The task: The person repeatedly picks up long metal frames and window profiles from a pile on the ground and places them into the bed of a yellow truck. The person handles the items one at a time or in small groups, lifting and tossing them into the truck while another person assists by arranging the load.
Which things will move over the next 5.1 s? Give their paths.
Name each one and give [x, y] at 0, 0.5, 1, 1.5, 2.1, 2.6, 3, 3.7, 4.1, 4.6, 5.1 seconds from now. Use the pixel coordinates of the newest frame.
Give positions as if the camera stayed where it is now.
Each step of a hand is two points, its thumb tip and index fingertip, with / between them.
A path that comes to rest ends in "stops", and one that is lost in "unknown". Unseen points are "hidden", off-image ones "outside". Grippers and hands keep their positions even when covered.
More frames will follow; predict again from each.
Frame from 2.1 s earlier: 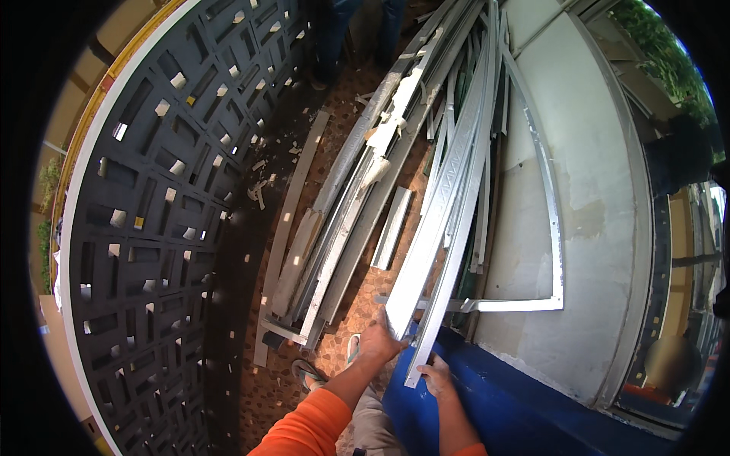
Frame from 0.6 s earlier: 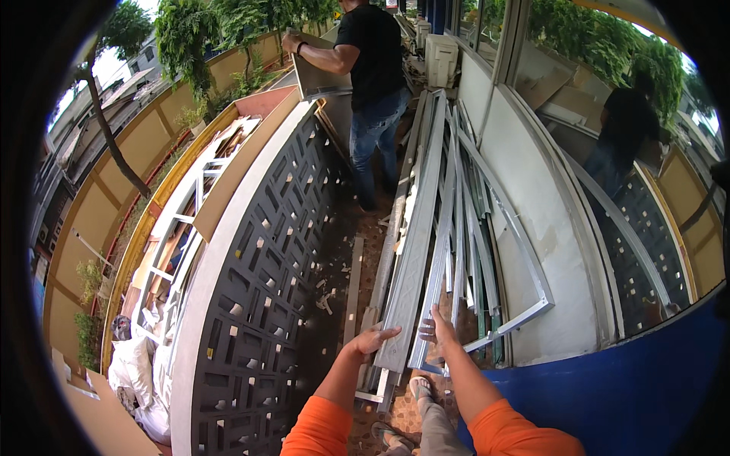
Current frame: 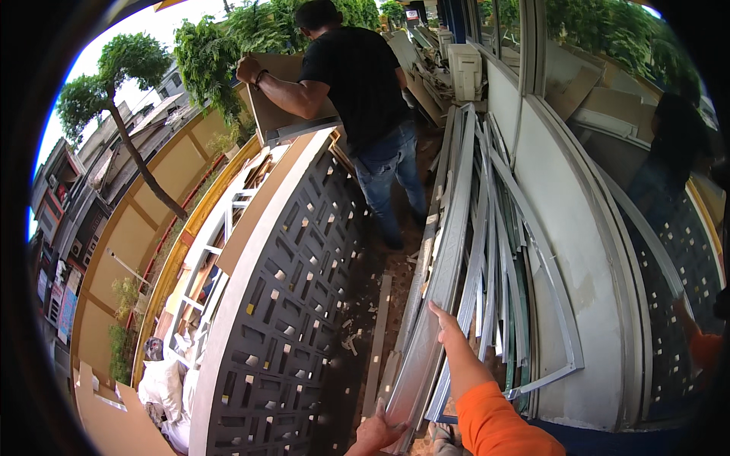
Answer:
wide embossed metal stud: [441, 285] [434, 272] [424, 274] [419, 278] [349, 360] outside outside hidden [104, 433] [110, 354] [120, 379]
left hand: [410, 429]/[378, 408] [407, 423]/[370, 409] [399, 433]/[370, 422] outside/[358, 449] outside outside unknown
right hand: [429, 300]/[433, 311] [422, 303]/[420, 308] [416, 319]/[415, 322] [409, 351]/[412, 351] [352, 413]/[359, 399] outside unknown

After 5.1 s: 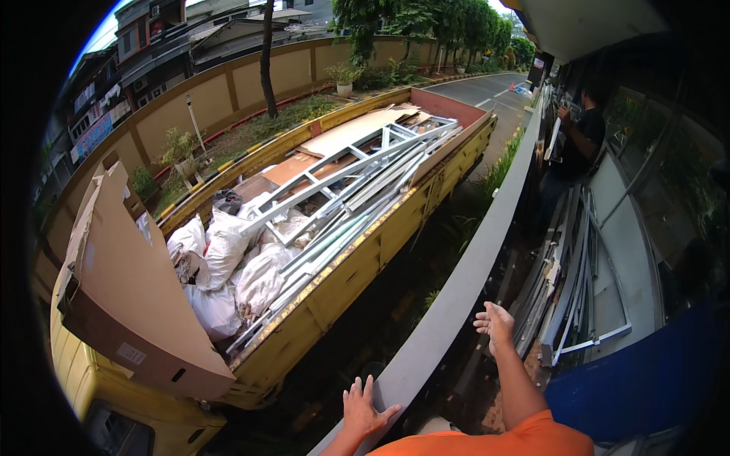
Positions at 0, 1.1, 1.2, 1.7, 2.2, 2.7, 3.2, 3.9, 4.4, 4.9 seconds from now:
large L-shaped metal frame: [611, 268] [611, 268] [611, 268] [611, 268] [611, 268] [611, 268] [610, 284] [603, 292] [609, 283] [611, 251]
left hand: [399, 408]/[368, 377] outside/[450, 435] outside/[455, 446] [420, 444]/[395, 436] [521, 380]/[504, 368] [488, 387]/[469, 383] [550, 370]/[534, 368] [553, 370]/[537, 369] [547, 374]/[529, 373] [607, 312]/[592, 306]
right hand: [489, 303]/[484, 305] outside outside outside [558, 436]/[553, 441] [562, 380]/[558, 386] [618, 327]/[613, 343] [612, 321]/[614, 329] [627, 300]/[638, 304] [634, 275]/[645, 278]

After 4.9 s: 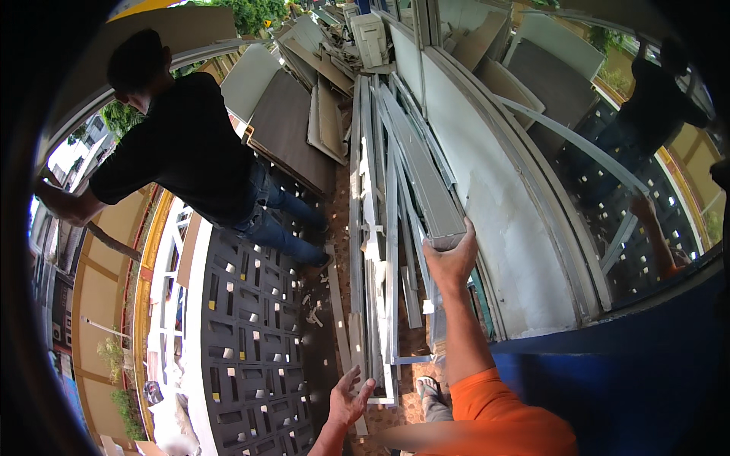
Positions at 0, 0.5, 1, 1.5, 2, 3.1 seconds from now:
large L-shaped metal frame: [417, 165] [404, 211] [379, 205] [334, 249] [287, 419] [307, 451]
left hand: [373, 382]/[355, 368] [402, 246]/[367, 255] [395, 296]/[350, 276] [320, 386]/[276, 349] outside unknown
right hand: [429, 242]/[470, 219] [397, 314]/[452, 285] [368, 342]/[405, 300] [298, 438]/[332, 385] [360, 427]/[357, 417] [328, 431]/[293, 432]

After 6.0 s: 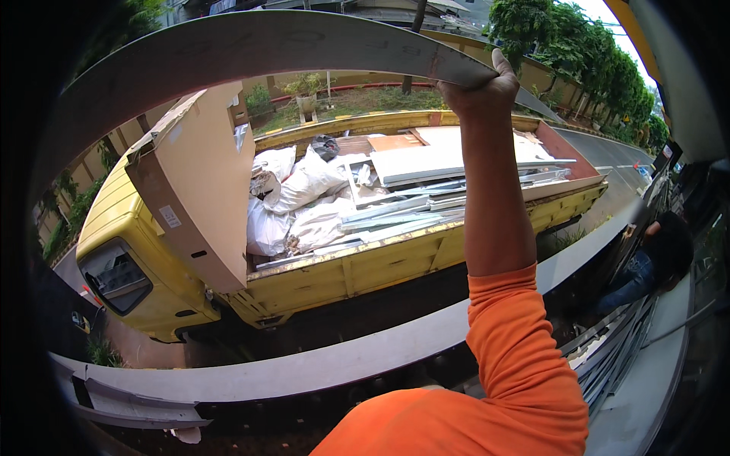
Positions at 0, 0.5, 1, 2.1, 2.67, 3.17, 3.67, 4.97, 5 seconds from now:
large L-shaped metal frame: [308, 40] [462, 8] [340, 27] [461, 164] stops
right hand: [498, 49]/[461, 44] [525, 49]/[506, 36] [512, 65]/[493, 61] [495, 241]/[494, 245] [499, 317]/[506, 312] outside outside outside outside

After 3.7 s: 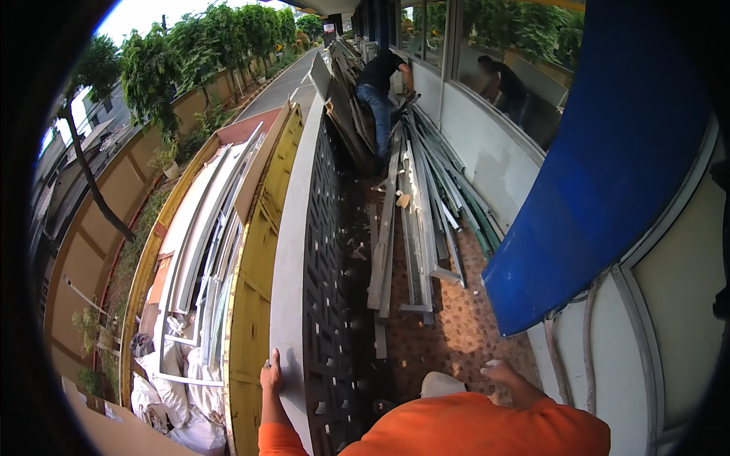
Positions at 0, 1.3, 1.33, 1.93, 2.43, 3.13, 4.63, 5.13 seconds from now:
left hand: [275, 350]/[268, 359] [419, 367]/[394, 360] [421, 367]/[396, 359] [432, 402]/[408, 396] [466, 406]/[443, 394] [465, 403]/[440, 400] [389, 350]/[373, 355] [408, 364]/[390, 375]
right hand: [482, 371]/[490, 365] [532, 355]/[534, 356] [532, 356]/[533, 359] [533, 370]/[536, 366] [533, 376]/[536, 374] [528, 353]/[529, 348] [505, 307]/[509, 302] [472, 294]/[473, 292]

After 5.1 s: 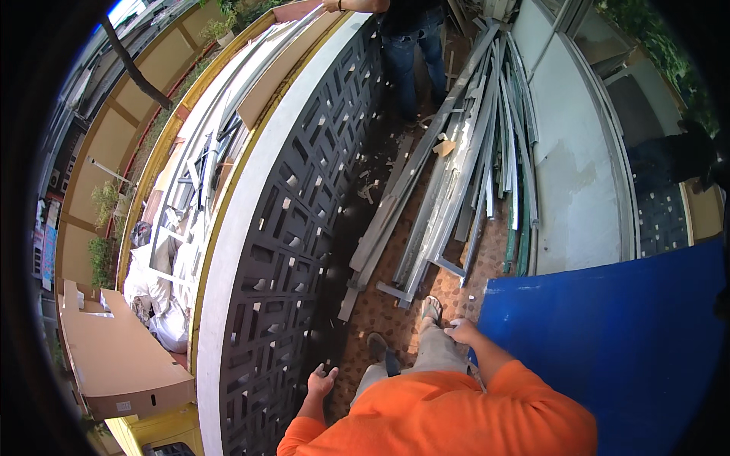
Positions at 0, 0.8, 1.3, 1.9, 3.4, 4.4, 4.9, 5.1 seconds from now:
metal stud with drywall remnant: [401, 185] [410, 159] [395, 191] [406, 198] [411, 194] [408, 161] [414, 146] [419, 141]
left hand: [337, 369]/[321, 365] [373, 256]/[353, 241] [371, 233]/[362, 239] [389, 246]/[385, 250] [390, 257]/[385, 254] [375, 248]/[366, 245] stops
right hand: [445, 330]/[452, 323] [462, 383]/[467, 388] [455, 365]/[455, 370] [460, 376]/[461, 383] [468, 368]/[468, 373] [458, 334]/[457, 331] [449, 311]/[448, 312] [439, 277]/[436, 282]

